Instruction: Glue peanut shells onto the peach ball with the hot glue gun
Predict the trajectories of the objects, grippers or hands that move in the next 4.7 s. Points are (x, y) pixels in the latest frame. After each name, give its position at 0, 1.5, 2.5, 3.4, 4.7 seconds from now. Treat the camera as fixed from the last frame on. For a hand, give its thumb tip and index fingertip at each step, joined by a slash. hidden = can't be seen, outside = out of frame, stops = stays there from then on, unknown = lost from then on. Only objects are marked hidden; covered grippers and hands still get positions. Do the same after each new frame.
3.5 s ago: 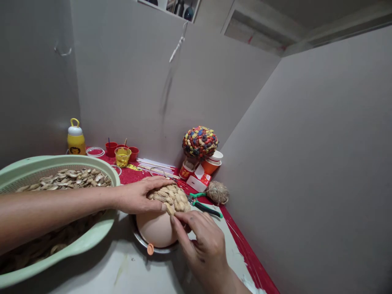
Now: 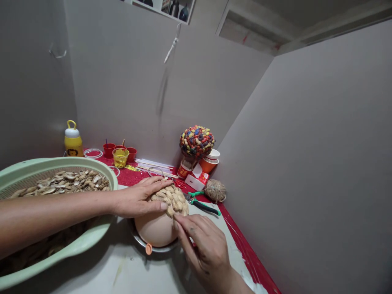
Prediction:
peach balloon with peanut shells: (160, 218) (161, 216) (161, 208) stops
left hand: (170, 208)/(172, 182) (167, 209)/(171, 181) (174, 182)/(172, 167) (201, 284)/(193, 278) outside
right hand: (181, 226)/(173, 218) (170, 211)/(181, 183) (193, 218)/(188, 202) outside outside

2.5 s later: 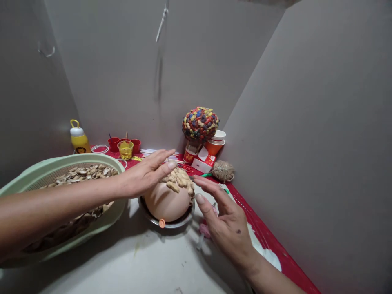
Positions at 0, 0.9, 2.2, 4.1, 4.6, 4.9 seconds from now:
pink hot glue gun: (205, 229) (205, 229) (205, 229) (205, 229) (205, 229) (227, 229)
left hand: (177, 165)/(175, 152) (208, 247)/(203, 246) (207, 268)/(197, 271) unknown
right hand: (199, 196)/(194, 182) (212, 264)/(209, 285) (205, 288)/(215, 262) (221, 265)/(221, 261) (223, 239)/(222, 233) (222, 240)/(228, 238)

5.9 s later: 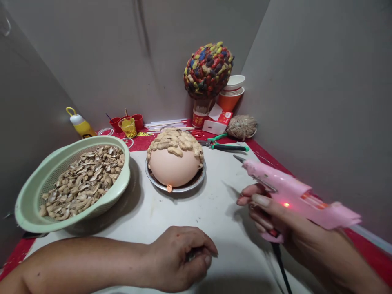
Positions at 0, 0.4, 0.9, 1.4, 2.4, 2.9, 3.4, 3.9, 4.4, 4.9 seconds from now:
pink hot glue gun: (291, 196) (326, 157) (266, 175) (263, 179) (261, 185) (277, 196) (244, 219) (236, 223) (251, 205) (244, 216)
peanut shell: hidden hidden hidden hidden hidden (175, 211) (204, 213) (202, 208) (185, 189) (183, 185)
right hand: (253, 194)/(243, 190) (273, 159)/(262, 170) (238, 170)/(231, 179) (233, 175)/(229, 184) (229, 185)/(227, 188) (236, 195)/(235, 199) (210, 214)/(214, 219) (211, 220)/(215, 230) (224, 206)/(228, 213) (222, 218)/(227, 224)

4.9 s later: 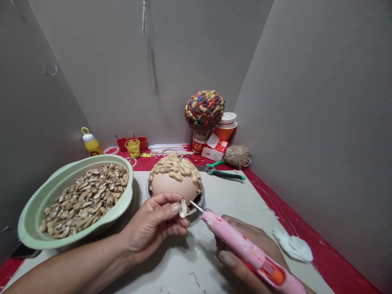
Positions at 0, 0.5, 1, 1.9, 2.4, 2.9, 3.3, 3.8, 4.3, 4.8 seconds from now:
pink hot glue gun: (240, 246) (235, 249) (232, 249) (229, 253) (229, 253) (229, 251) (229, 247) stops
left hand: (183, 207)/(182, 201) (184, 207)/(179, 201) (183, 207)/(177, 203) (185, 214)/(171, 206) (184, 213)/(170, 206) (185, 214)/(171, 206) (184, 214)/(170, 205) (182, 212)/(170, 204) (180, 210)/(167, 202) (179, 208)/(165, 200)
right hand: (219, 246)/(224, 253) (221, 261)/(215, 251) (216, 254)/(222, 259) (217, 254)/(222, 264) (216, 255)/(225, 267) (215, 251)/(229, 266) (217, 247)/(229, 261) (216, 249)/(231, 266) stops

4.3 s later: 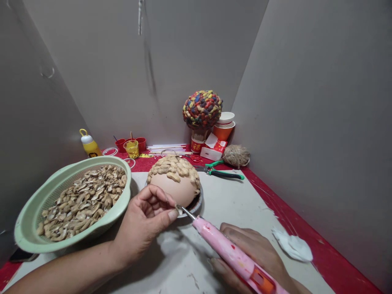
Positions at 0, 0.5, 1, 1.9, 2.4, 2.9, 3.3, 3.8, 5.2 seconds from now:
pink hot glue gun: (227, 248) (226, 248) (227, 251) (230, 256) (228, 256) (229, 253) (225, 254) (229, 253) (231, 207)
peanut shell: (179, 209) (178, 208) (177, 206) (180, 210) (178, 207) (176, 204) (177, 205) (176, 204) (161, 204)
left hand: (177, 211)/(164, 204) (176, 209)/(162, 201) (175, 208)/(161, 200) (179, 213)/(166, 204) (177, 209)/(164, 201) (175, 207)/(162, 200) (175, 208)/(163, 200) (174, 206)/(161, 199) (157, 209)/(141, 200)

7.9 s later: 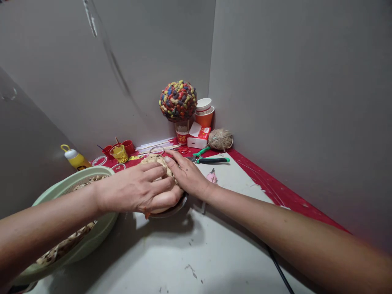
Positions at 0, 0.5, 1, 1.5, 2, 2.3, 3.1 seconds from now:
peach balloon with peanut shells: (162, 184) (160, 182) (142, 186) (128, 187) (126, 190) stops
peanut shell: hidden hidden (178, 190) (174, 182) (169, 180) stops
left hand: (165, 193)/(175, 191) (165, 198)/(175, 197) (160, 159)/(166, 145) (164, 164)/(169, 154) (164, 166)/(169, 157) (164, 167)/(169, 158) (166, 172)/(170, 159)
right hand: (166, 158)/(162, 152) (168, 158)/(163, 151) (172, 158)/(166, 152) (169, 179)/(164, 176) (166, 182)/(161, 181) (165, 182)/(161, 184) (165, 182)/(166, 186)

